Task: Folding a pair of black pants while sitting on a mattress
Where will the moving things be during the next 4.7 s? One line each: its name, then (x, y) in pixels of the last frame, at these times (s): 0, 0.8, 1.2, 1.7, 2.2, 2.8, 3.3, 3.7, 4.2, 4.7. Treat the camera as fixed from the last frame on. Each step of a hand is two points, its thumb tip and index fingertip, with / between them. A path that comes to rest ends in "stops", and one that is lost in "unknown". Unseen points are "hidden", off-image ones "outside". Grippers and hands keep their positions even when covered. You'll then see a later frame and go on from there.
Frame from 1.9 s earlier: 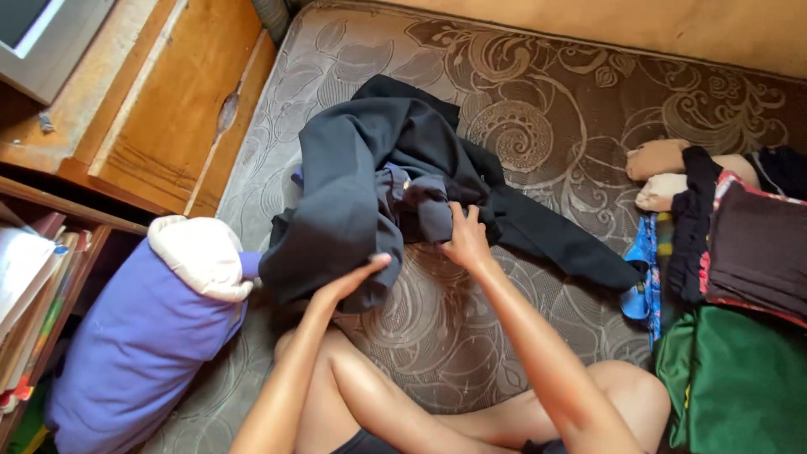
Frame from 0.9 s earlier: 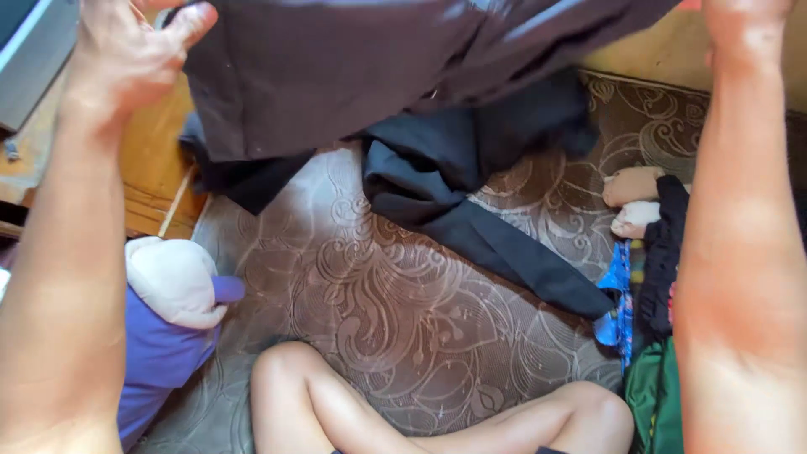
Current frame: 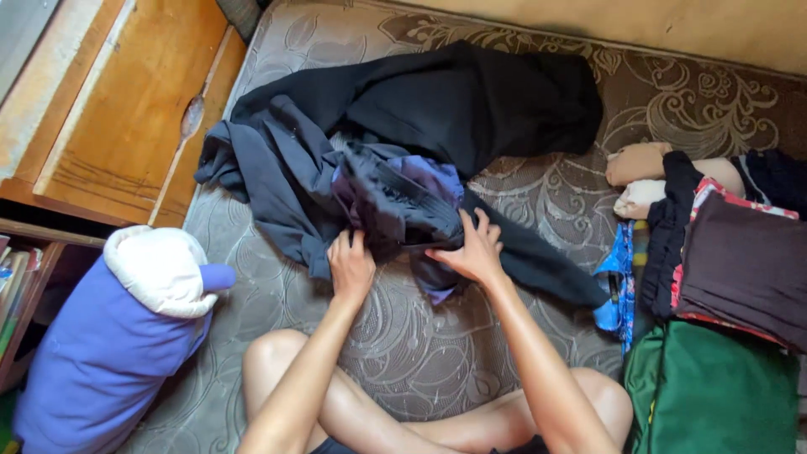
dark gray pants with purple lining: (347, 195) (353, 196) (354, 218) (358, 243) (373, 303) (377, 329) (397, 348) (416, 308) (427, 340) (400, 371)
black pants: (441, 107) (453, 84) (428, 153) stops
left hand: (364, 250)/(362, 231) (363, 211)/(359, 216) (403, 306)/(405, 308) (416, 314)/(407, 309) (355, 351)/(379, 325) (392, 298)/(402, 291) (392, 303)/(364, 282) (434, 333)/(416, 308) (372, 316)/(382, 311) (429, 373)/(438, 317)
right hand: (430, 256)/(460, 212) (519, 105)/(527, 65) (405, 264)/(414, 240) (425, 355)/(427, 335) (461, 349)/(465, 362) (406, 413)/(406, 323) (490, 383)/(458, 326) (505, 356)/(486, 311) (570, 306)/(588, 272) (455, 335)/(448, 310)

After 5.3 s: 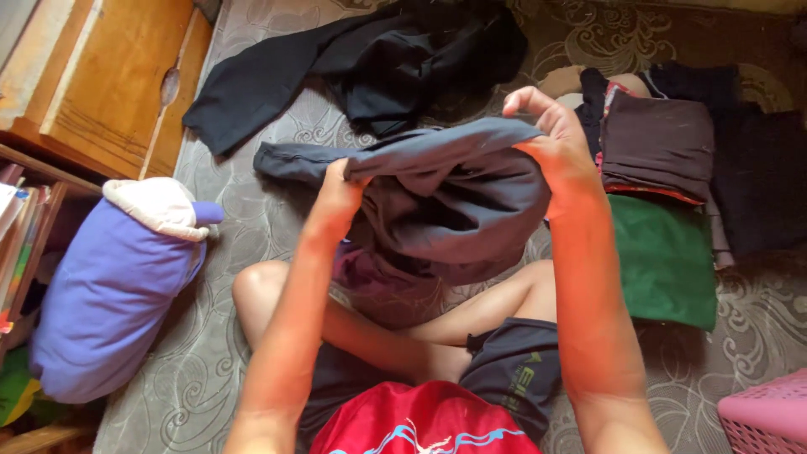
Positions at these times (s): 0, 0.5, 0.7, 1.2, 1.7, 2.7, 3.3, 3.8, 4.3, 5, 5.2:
dark gray pants with purple lining: (435, 202) (420, 233) (395, 223) (386, 225) (395, 229) (394, 216) (385, 138) (389, 189) (391, 194) (392, 183) (391, 186)
left hand: (379, 169)/(386, 152) (366, 184)/(381, 175) (376, 215)/(391, 183) (350, 195)/(336, 175) (411, 204)/(399, 185) (373, 150)/(375, 157) (333, 31)/(337, 54) (329, 178)/(338, 177) (331, 203)/(329, 202) (390, 237)/(380, 227) (384, 245)/(379, 235)
right hand: (495, 134)/(508, 109) (482, 158)/(492, 144) (436, 202)/(427, 198) (439, 225)/(433, 177) (433, 235)/(415, 165) (469, 151)/(468, 158) (413, 158)/(397, 134) (425, 210)/(417, 203) (407, 248)/(402, 212) (396, 260)/(401, 215) (400, 255)/(406, 207)

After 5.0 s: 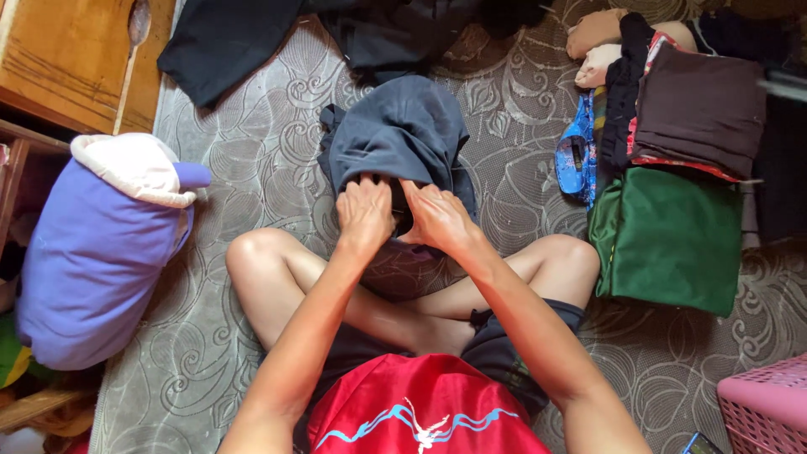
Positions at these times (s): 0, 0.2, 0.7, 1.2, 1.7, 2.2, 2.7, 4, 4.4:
dark gray pants with purple lining: (397, 151) (396, 154) (400, 161) (392, 165) (401, 158) (403, 171) stops
left hand: (393, 211)/(383, 199) (387, 218)/(381, 207) (382, 206)/(379, 195) (311, 160)/(315, 156) (384, 197)/(379, 170) (350, 165)/(347, 152) (356, 189)/(358, 187) (373, 197)/(380, 177) (392, 200)/(365, 182)
right hand: (399, 237)/(406, 187) (404, 232)/(412, 179) (405, 208)/(401, 152) (422, 238)/(424, 237) (400, 226)/(392, 196) (427, 250)/(431, 246) (416, 229)/(410, 186) (415, 220)/(412, 185) (421, 209)/(417, 195)

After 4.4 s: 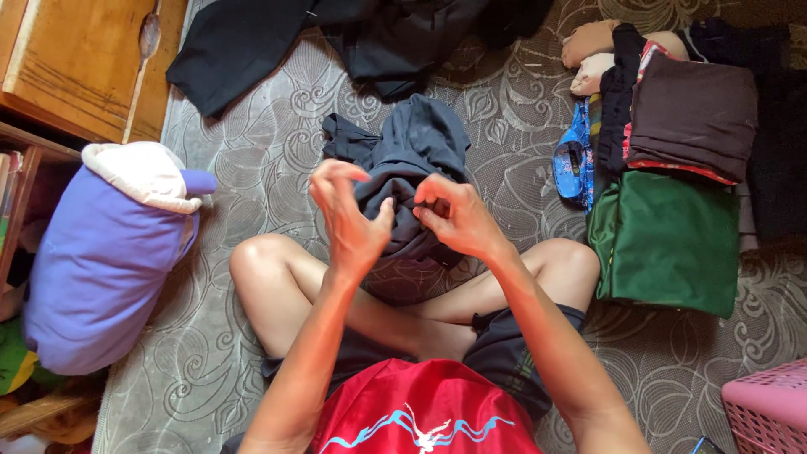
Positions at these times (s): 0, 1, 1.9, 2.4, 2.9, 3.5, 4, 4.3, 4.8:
dark gray pants with purple lining: (406, 177) (404, 174) (415, 190) (411, 207) (414, 202) (422, 166) (382, 192) (369, 189) (391, 179)
left hand: (393, 204)/(367, 186) (411, 216)/(410, 207) (358, 189)/(359, 180) (397, 219)/(390, 200) (398, 215)/(402, 199) (272, 117)/(273, 130) (276, 127)/(277, 129) (264, 120)/(264, 122) (386, 215)/(351, 215)
right hand: (422, 213)/(418, 199) (420, 254)/(427, 178) (455, 242)/(420, 193) (425, 232)/(415, 213) (435, 218)/(432, 187) (579, 128)/(569, 84) (521, 133)/(523, 124) (423, 223)/(443, 170) (498, 155)/(495, 135)

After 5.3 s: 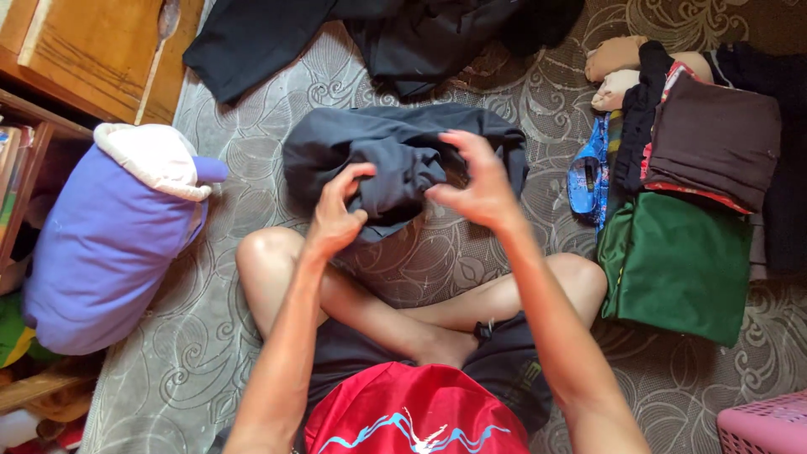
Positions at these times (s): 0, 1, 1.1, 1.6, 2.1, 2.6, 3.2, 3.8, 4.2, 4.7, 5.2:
dark gray pants with purple lining: (401, 164) (426, 182) (423, 190) (423, 219) (419, 216) (438, 202) (425, 202) (437, 211) (434, 214) (423, 200) (410, 196)
left hand: (357, 218)/(377, 174) (333, 146)/(349, 139) (331, 140)/(345, 131) (423, 218)/(417, 163) (371, 155)/(371, 126) (437, 197)/(394, 150) (376, 166)/(383, 155) (410, 198)/(405, 195) (406, 210)/(406, 201) (388, 158)/(395, 167) (315, 101)/(321, 128)
right hand: (432, 193)/(445, 135) (498, 181)/(501, 153) (491, 193)/(494, 159) (427, 170)/(429, 164) (417, 216)/(429, 183) (450, 141)/(450, 149) (410, 193)/(423, 180) (459, 159)/(458, 158) (446, 176)/(449, 167) (426, 206)/(436, 182) (438, 244)/(422, 239)

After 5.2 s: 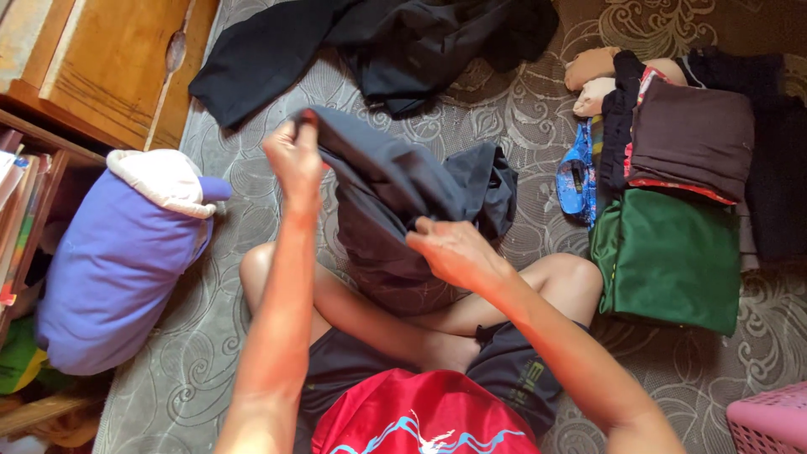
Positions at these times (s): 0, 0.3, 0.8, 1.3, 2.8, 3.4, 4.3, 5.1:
dark gray pants with purple lining: (403, 202) (405, 203) (396, 210) (423, 209) (402, 215) (412, 222) (418, 231) (427, 223)
left hand: (311, 118)/(318, 142) (331, 123)/(341, 142) (345, 139)/(345, 159) (411, 187)/(430, 178) (319, 158)/(326, 164) (346, 179)/(355, 183) (400, 212)/(386, 178) (442, 202)/(446, 184)
right hand: (433, 247)/(417, 243) (422, 237)/(417, 230) (431, 201)/(435, 193) (467, 189)/(487, 180) (433, 217)/(442, 216) (420, 218)/(406, 206) (434, 211)/(436, 210) (456, 147)/(443, 141)

